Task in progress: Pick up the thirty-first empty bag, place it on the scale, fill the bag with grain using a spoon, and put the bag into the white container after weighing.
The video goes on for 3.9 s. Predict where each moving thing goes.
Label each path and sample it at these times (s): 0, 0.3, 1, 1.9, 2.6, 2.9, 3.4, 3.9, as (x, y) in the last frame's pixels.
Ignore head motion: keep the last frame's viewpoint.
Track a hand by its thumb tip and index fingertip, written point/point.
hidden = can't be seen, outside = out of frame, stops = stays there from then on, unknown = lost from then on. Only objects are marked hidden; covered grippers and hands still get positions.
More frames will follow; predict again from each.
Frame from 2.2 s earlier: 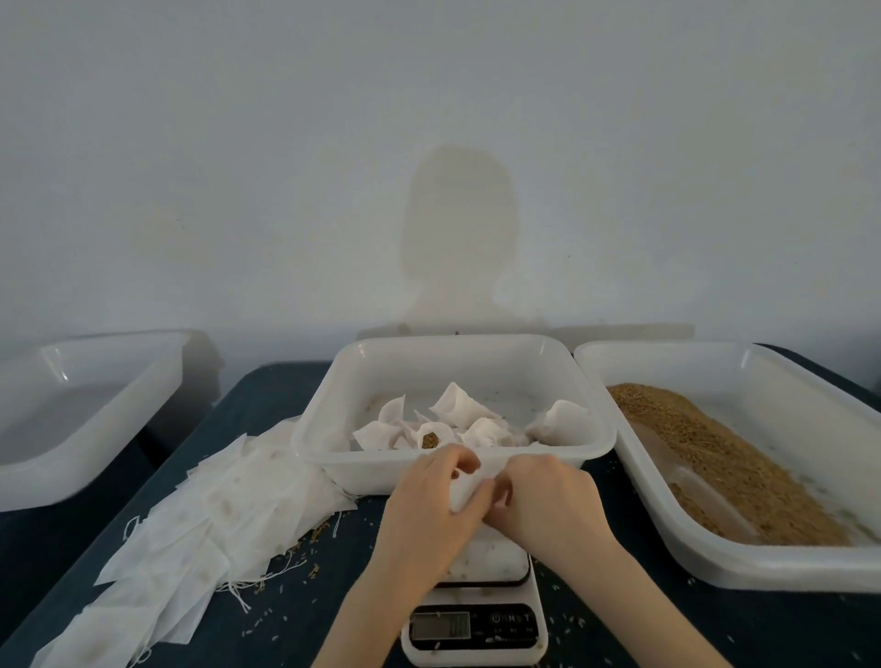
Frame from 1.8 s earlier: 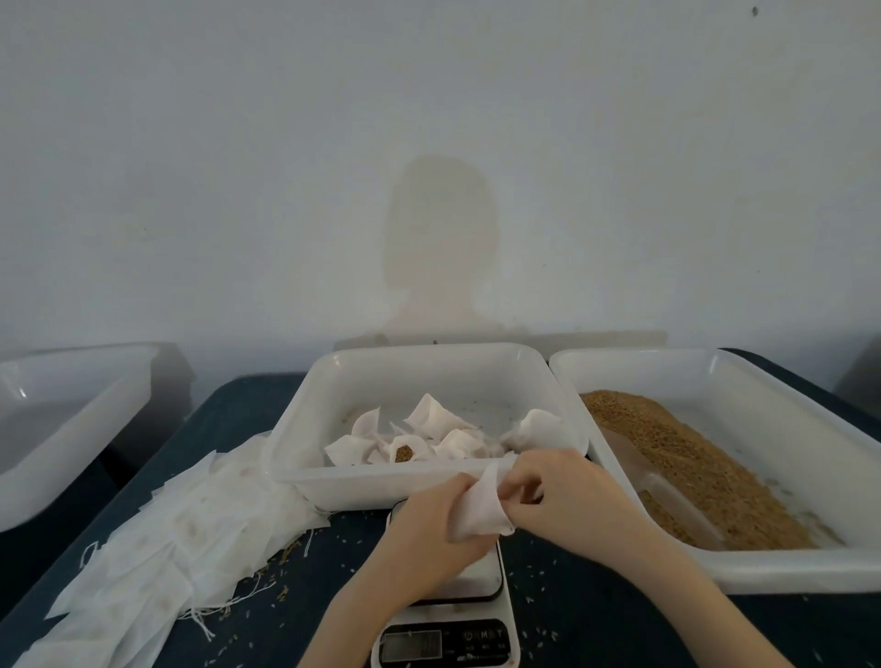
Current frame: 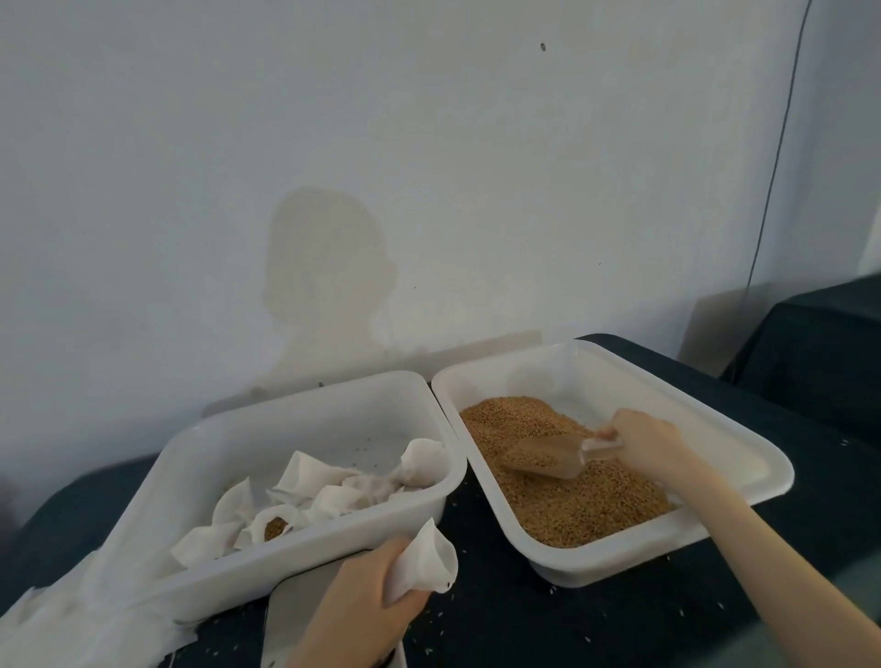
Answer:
small white drawstring bag: hidden (422, 569) (403, 562) (342, 554) (345, 550) (331, 544) (338, 531) (337, 587)
clear plastic scoop: (562, 455) (557, 444) (525, 422) (428, 505) (377, 485) (339, 471) (425, 458) (548, 467)
right hand: (617, 440)/(599, 443) (621, 435)/(602, 436) (579, 424)/(559, 410) (487, 477)/(448, 469) (434, 399)/(366, 413) (383, 405)/(350, 431) (493, 416)/(455, 411) (591, 464)/(594, 469)

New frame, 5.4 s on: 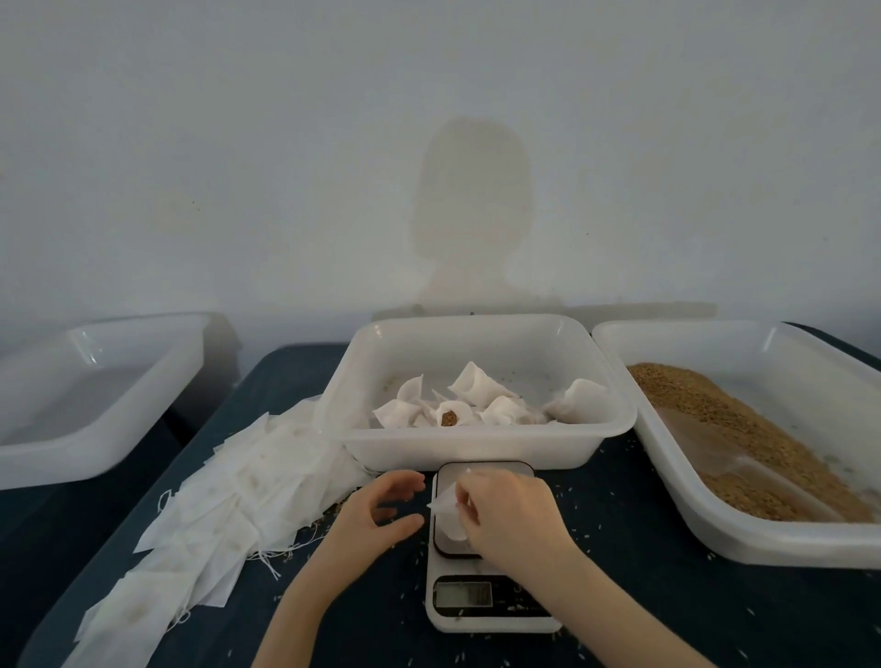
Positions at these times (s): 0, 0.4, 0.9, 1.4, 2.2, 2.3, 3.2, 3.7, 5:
small white drawstring bag: (452, 512) (475, 464) (528, 446) (543, 456) (535, 457) (535, 459) (534, 455) (538, 460) (505, 448)
clear plastic scoop: (730, 463) (730, 463) (730, 463) (724, 438) (755, 434) (753, 430) (660, 408) (631, 427) (566, 378)
left hand: (420, 520)/(423, 479) (531, 509)/(468, 416) (541, 462)/(533, 425) (556, 474)/(551, 438) (551, 476)/(544, 436) (551, 476)/(540, 436) (551, 472)/(541, 440) (559, 474)/(529, 420) (520, 446)/(501, 450)
right hand: (452, 491)/(458, 495) (473, 432)/(477, 438) (712, 392)/(710, 396) (765, 434)/(779, 442) (800, 446)/(785, 420) (804, 441)/(786, 415) (714, 413)/(686, 400) (665, 425)/(656, 415) (658, 344)/(595, 342)

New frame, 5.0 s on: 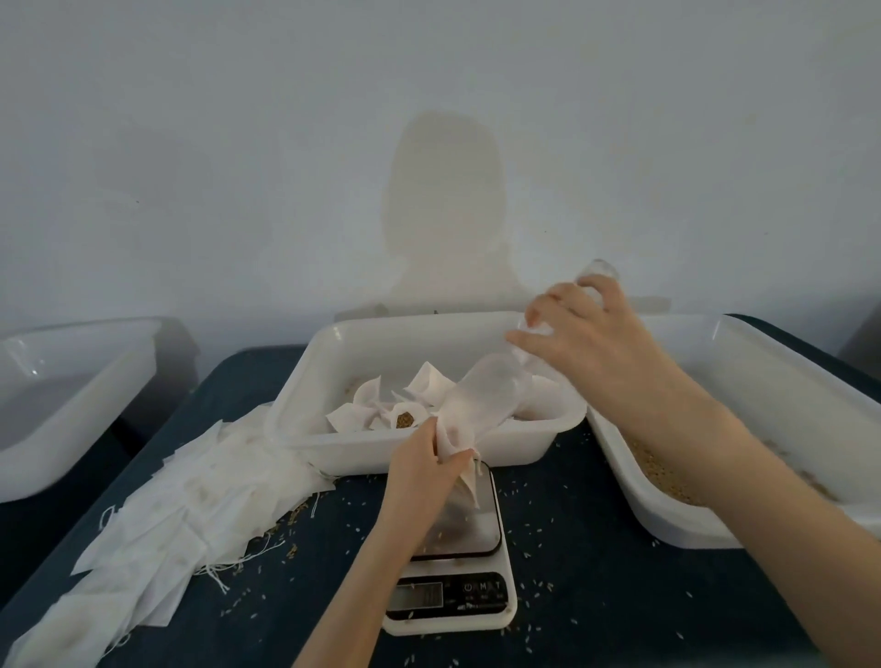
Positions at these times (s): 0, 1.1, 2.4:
small white drawstring bag: (457, 448) (436, 494) (469, 354)
clear plastic scoop: (501, 379) (656, 462) (656, 462)
left hand: (472, 445)/(453, 450) (342, 505)/(351, 480) (333, 508)/(345, 497)
right hand: (593, 342)/(537, 340) (536, 434)/(526, 431) (492, 341)/(475, 346)

